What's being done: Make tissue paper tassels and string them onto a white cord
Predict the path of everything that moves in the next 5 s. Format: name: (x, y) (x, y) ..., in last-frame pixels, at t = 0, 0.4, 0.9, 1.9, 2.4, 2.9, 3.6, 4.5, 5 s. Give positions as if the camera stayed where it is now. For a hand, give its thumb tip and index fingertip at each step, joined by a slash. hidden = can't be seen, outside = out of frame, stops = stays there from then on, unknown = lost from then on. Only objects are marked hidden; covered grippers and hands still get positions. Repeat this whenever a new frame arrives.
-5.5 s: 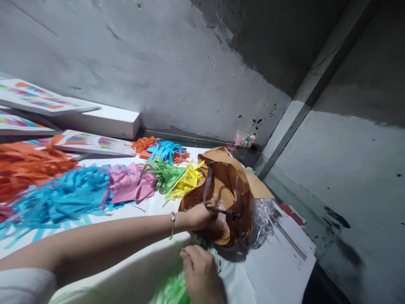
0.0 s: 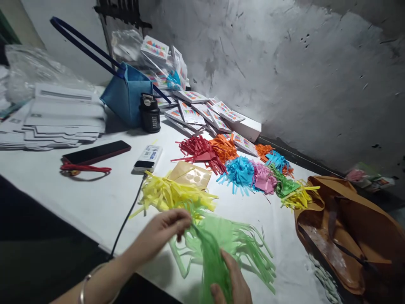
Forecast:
green tissue paper tassel: (213, 260) (180, 180) stops
green fringed tissue sheet: (225, 236) (214, 238) (222, 261) (227, 257) (223, 253) (220, 255) (217, 258) stops
left hand: (191, 222)/(188, 226) (181, 210)/(184, 191) (204, 274)/(214, 278) (208, 240)/(206, 249) (206, 237)/(206, 244) (211, 257)/(214, 265) (199, 255)/(197, 264) (206, 247)/(202, 252) (202, 244)/(199, 254)

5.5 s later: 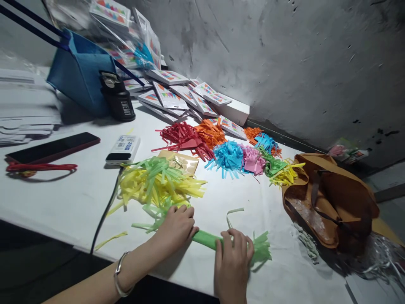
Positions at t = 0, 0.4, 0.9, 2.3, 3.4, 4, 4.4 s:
green fringed tissue sheet: (204, 239) (203, 238) (203, 244) (200, 243) (205, 247) (205, 253) (229, 264)
left hand: (196, 222)/(189, 232) (197, 233)/(198, 239) (195, 235)/(194, 245) (196, 233)/(197, 243) (194, 236)/(195, 241) (201, 248)/(206, 256) (234, 259)/(222, 264)
right hand: (221, 241)/(217, 237) (210, 244)/(204, 248) (217, 252)/(210, 255) (205, 245)/(200, 249) (222, 249)/(216, 254) (216, 258)/(206, 256) (234, 265)/(229, 258)

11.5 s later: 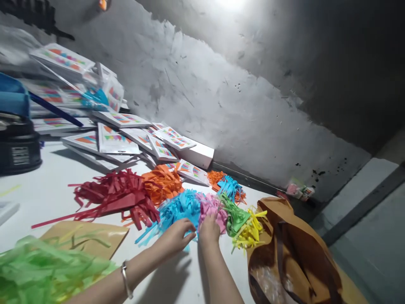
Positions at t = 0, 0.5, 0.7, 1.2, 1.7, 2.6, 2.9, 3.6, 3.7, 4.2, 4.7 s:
pink fringed tissue sheet: hidden hidden hidden hidden (229, 224) (253, 242) (251, 251) outside outside outside outside
stack of pink fringed tissue: (212, 210) (214, 216) (214, 215) (214, 215) (214, 213) (210, 196) (213, 211) (216, 224) stops
left hand: (193, 233)/(195, 234) (209, 236)/(212, 238) (208, 237)/(212, 240) (208, 234)/(211, 237) (228, 235)/(225, 235) (211, 180)/(210, 183) (236, 240)/(239, 212) (211, 274)/(213, 271) (221, 282)/(212, 294) unknown
right hand: (200, 221)/(204, 218) (222, 234)/(220, 233) (220, 238)/(214, 234) (223, 234)/(218, 238) (232, 231)/(231, 231) (277, 248)/(285, 243) (270, 262)/(274, 249) outside outside outside outside

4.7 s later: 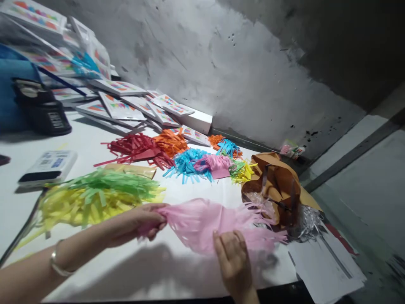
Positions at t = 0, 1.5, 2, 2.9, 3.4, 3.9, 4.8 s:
pink fringed tissue sheet: (209, 225) (180, 247) (181, 244) (177, 248) (178, 244) (174, 247) (175, 253)
left hand: (168, 219)/(171, 220) (161, 243)/(166, 249) (167, 230)/(168, 238) (162, 238)/(165, 244) (167, 228)/(163, 237) (168, 236)/(170, 230) (161, 240)/(162, 245)
right hand: (225, 246)/(214, 234) (194, 243)/(189, 249) (197, 231)/(192, 226) (196, 242)/(189, 248) (196, 227)/(194, 230) (187, 235)/(180, 243) (196, 239)/(192, 246)

